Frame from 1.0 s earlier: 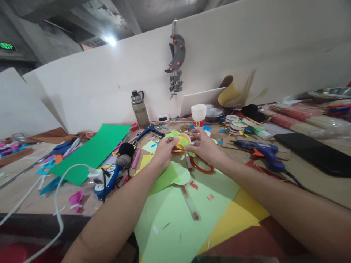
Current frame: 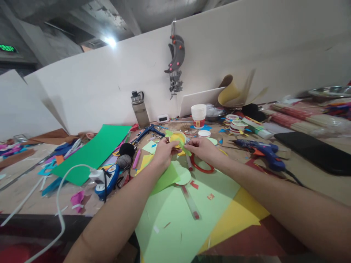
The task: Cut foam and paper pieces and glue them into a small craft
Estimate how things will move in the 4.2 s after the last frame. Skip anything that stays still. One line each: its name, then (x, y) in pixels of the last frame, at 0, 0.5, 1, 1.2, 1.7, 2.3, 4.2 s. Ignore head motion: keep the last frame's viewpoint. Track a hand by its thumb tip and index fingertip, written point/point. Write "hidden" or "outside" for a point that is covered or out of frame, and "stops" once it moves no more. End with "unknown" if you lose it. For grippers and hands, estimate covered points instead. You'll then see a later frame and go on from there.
layered yellow craft disc: (178, 139) (175, 139) (172, 146) (173, 147) (178, 141) (172, 140) (177, 142)
left hand: (181, 141)/(175, 139) (180, 141)/(175, 140) (174, 140)/(172, 140) (176, 141)/(174, 140) (175, 139)/(177, 140) (170, 139)/(170, 139) (176, 141)/(176, 142)
right hand: (183, 145)/(190, 152) (185, 138)/(189, 146) (186, 147)/(182, 138) (187, 147)/(180, 140) (188, 144)/(183, 146) (189, 145)/(183, 147) unknown

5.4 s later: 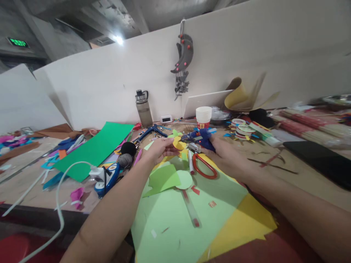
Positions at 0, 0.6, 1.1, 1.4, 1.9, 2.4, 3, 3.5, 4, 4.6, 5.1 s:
layered yellow craft disc: (179, 143) (175, 140) (178, 143) (180, 145) (176, 140) (176, 141) (179, 143) (180, 145) (177, 141) (176, 139) (173, 138)
blue hot glue gun: (203, 136) (200, 139) (202, 137) (203, 136) (200, 140) (200, 141) (202, 139) (204, 137) (208, 134) (275, 146) (273, 160)
left hand: (176, 139)/(179, 143) (171, 137)/(176, 139) (176, 139)/(179, 142) (178, 141)/(181, 144) (172, 138)/(177, 140) (174, 138)/(177, 140) (177, 139)/(179, 142) (177, 140)/(180, 143) (172, 138)/(176, 140) (171, 136)/(173, 136) (167, 135)/(171, 136)
right hand: (201, 146)/(201, 144) (201, 149)/(201, 146) (202, 147)/(202, 145) (201, 146)/(202, 145) (201, 150)/(200, 147) (201, 151)/(200, 148) (201, 148)/(202, 147) (203, 146)/(202, 143) (204, 143)/(205, 143) (264, 148)/(283, 159) (198, 153)/(198, 158)

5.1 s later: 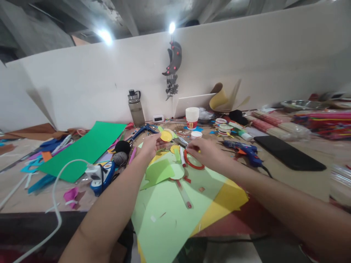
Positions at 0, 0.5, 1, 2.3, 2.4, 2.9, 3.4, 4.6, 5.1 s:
layered yellow craft disc: (166, 136) (165, 136) (170, 139) stops
small green paper strip: hidden hidden (181, 137) (177, 138) (177, 138) (175, 138) (174, 136) (171, 138) (169, 137)
left hand: (161, 133)/(164, 134) (161, 133)/(164, 134) (167, 136)/(168, 136) (173, 139)/(172, 136) (174, 139)/(173, 137) (174, 141)/(172, 137) (174, 141)/(172, 138) (176, 138)/(170, 137) (174, 135)/(170, 139)
right hand: (189, 148)/(189, 152) (179, 152)/(177, 151) (179, 137)/(178, 132) (178, 134)/(180, 138) (178, 135)/(180, 139) (178, 137)/(180, 141) (179, 138)/(181, 139) unknown

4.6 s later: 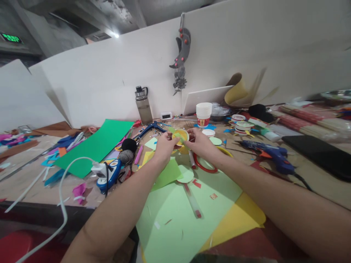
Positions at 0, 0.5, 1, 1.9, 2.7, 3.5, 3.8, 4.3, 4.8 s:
layered yellow craft disc: (181, 137) (180, 137) (181, 138) (179, 138) (179, 138) (175, 132) (176, 134) (176, 134) (175, 131)
left hand: (184, 136)/(177, 135) (182, 133)/(178, 137) (182, 134)/(179, 137) (181, 134)/(179, 136) (182, 133)/(180, 133) (179, 133)/(178, 130) (179, 136)/(178, 131) (179, 134)/(178, 130) (177, 131)/(176, 129)

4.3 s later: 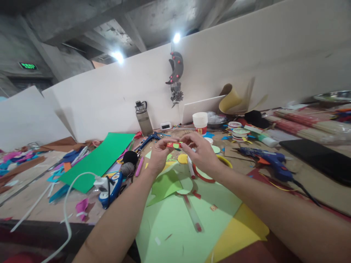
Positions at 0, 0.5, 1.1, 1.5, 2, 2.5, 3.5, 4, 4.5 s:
layered yellow craft disc: (174, 145) (173, 142) (172, 144) (173, 147) (178, 146) (182, 155) (170, 141) stops
small green paper strip: (176, 146) (175, 144) (176, 145) (177, 147) (179, 143) (180, 158) (170, 145) (168, 141) (167, 140)
red and yellow scissors: (206, 168) (206, 168) (206, 168) (206, 168) (206, 168) (206, 168) (199, 160) (197, 157) (203, 156)
left hand: (176, 145)/(176, 142) (175, 143)/(174, 140) (175, 144)/(174, 142) (177, 145)/(177, 144) (182, 147)/(180, 145) (186, 150)/(184, 151) (172, 138)/(170, 138) stops
right hand: (181, 143)/(180, 143) (185, 139)/(184, 139) (201, 150)/(203, 154) (190, 145)/(187, 147) (186, 147)/(184, 148) (188, 150)/(186, 152) (201, 166)/(202, 162) (204, 163)/(200, 161) (206, 156)/(203, 153)

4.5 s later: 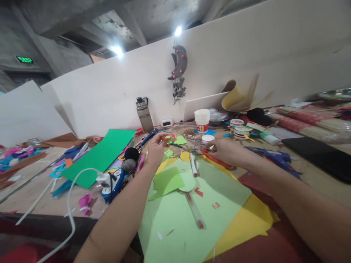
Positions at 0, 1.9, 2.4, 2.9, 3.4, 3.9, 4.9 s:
red and yellow scissors: (205, 153) (202, 160) stops
left hand: (172, 136)/(169, 135) (163, 137)/(166, 132) (167, 137)/(167, 133) (166, 138)/(168, 134) stops
right hand: (207, 153)/(204, 150) (196, 167)/(204, 173) (193, 165)/(200, 170) (194, 167)/(200, 173) (194, 166)/(201, 174) (189, 167)/(195, 166) (188, 164)/(195, 167)

